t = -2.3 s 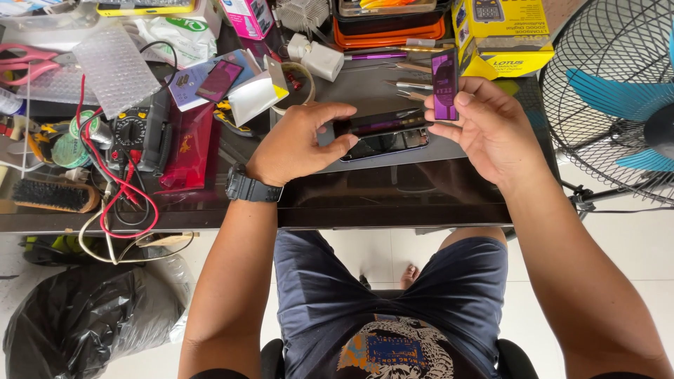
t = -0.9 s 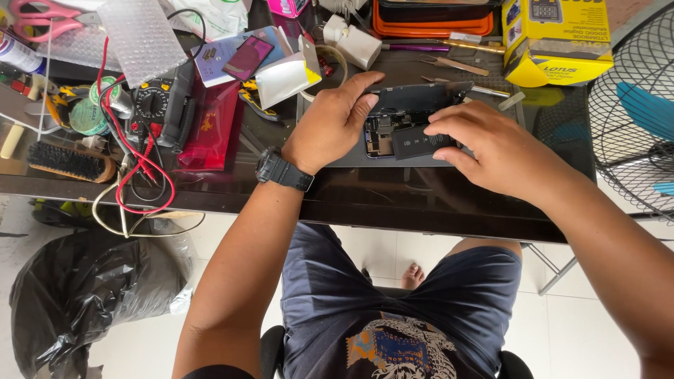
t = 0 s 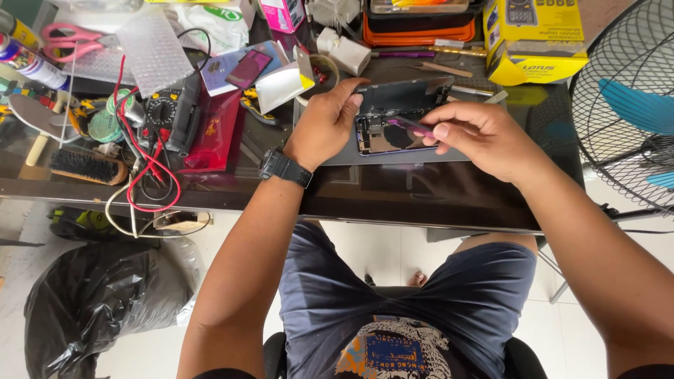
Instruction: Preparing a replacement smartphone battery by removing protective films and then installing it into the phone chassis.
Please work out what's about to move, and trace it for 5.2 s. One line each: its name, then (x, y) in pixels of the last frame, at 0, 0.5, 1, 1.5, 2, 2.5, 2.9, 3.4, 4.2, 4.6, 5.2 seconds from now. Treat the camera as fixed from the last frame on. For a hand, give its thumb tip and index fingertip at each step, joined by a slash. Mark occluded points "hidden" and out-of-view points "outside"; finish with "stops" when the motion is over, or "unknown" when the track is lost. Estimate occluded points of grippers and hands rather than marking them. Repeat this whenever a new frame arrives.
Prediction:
black phone battery with purple film: (413, 126) (420, 118) (422, 115) (417, 118) (409, 124) (409, 129) (409, 129) (408, 130) (406, 132) (406, 133) (481, 62)
left hand: (353, 98)/(368, 84) (355, 96)/(368, 82) (354, 97)/(368, 82) (354, 97)/(368, 83) (354, 99)/(368, 83) (355, 99)/(368, 84) (356, 100)/(369, 86) (356, 99)/(370, 86) (356, 99)/(369, 90) (354, 99)/(370, 89) (357, 123)/(376, 107)
right hand: (436, 129)/(425, 123) (446, 112)/(429, 110) (450, 110)/(431, 110) (441, 122)/(428, 110) (428, 130)/(418, 118) (431, 135)/(421, 124) (428, 135)/(421, 126) (425, 136)/(419, 128) (419, 138)/(416, 132) (424, 137)/(420, 132) (506, 78)/(505, 58)

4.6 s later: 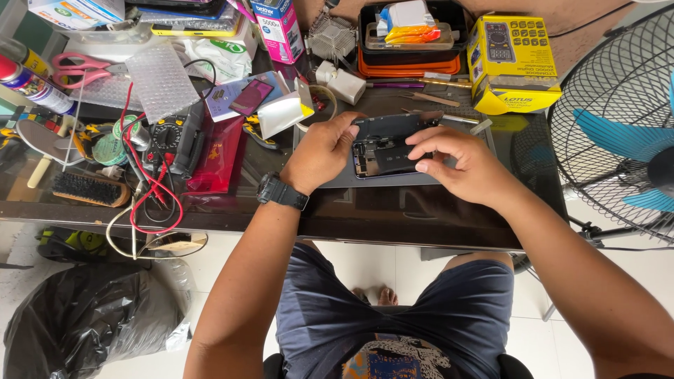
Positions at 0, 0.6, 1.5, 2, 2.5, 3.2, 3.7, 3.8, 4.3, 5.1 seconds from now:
black phone battery with purple film: (400, 158) (467, 95) (442, 105) (430, 119) (386, 98) (386, 105) (389, 105) (390, 104) (441, 54) (464, 35)
left hand: (351, 127)/(365, 118) (354, 149)/(371, 135) (370, 147)/(377, 137) (366, 177)/(377, 143) (370, 173)/(374, 137) (359, 155)/(360, 139) stops
right hand: (417, 162)/(413, 157) (489, 110)/(488, 92) (462, 115)/(461, 99) (443, 129)/(443, 105) (397, 105)/(391, 80) (401, 115)/(396, 91) (403, 114)/(399, 91) (403, 111)/(401, 85) (461, 62)/(457, 46) (481, 53)/(481, 36)

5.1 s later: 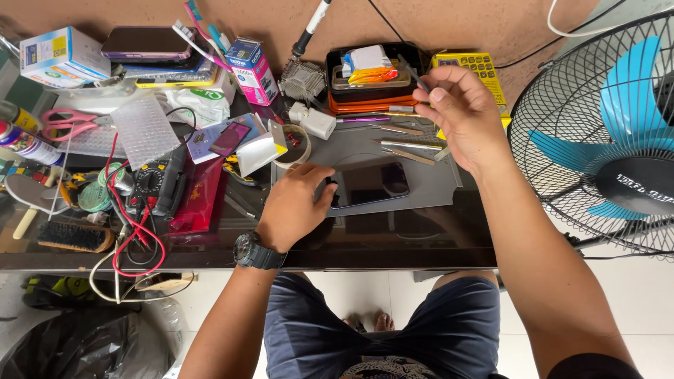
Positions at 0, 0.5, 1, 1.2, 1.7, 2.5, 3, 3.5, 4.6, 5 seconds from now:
black phone battery with purple film: (416, 78) (365, 123) (364, 129) (363, 130) (371, 116) (377, 104) (377, 106) (393, 97) (370, 112) (368, 114)
left hand: (330, 187)/(332, 172) (326, 201)/(326, 188) (303, 199)/(306, 184) (281, 197)/(291, 175) (275, 204)/(287, 191) (298, 83)/(288, 85) (302, 88)/(295, 90) (329, 96)/(336, 100) (344, 111)/(351, 119) (344, 111)/(350, 120)
right hand: (432, 92)/(432, 77) (383, 134)/(380, 121) (380, 139)/(377, 125) (380, 138)/(378, 125) (390, 126)/(388, 116) (394, 116)/(396, 102) (393, 117)/(395, 104) (410, 105)/(404, 97) (377, 129)/(384, 114) (375, 130)/(382, 114)

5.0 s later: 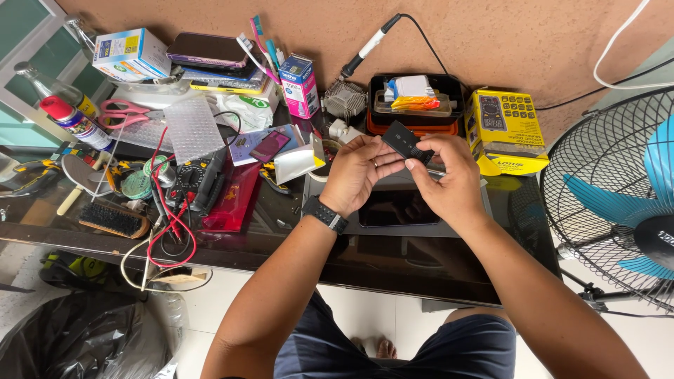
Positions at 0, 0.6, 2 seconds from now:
black phone battery with purple film: (405, 142) (406, 143) (437, 137)
left hand: (381, 136)/(385, 145) (380, 136)/(383, 146) (388, 150)/(386, 137)
right hand: (410, 158)/(420, 144) (410, 158)/(419, 145) (459, 134)/(460, 123)

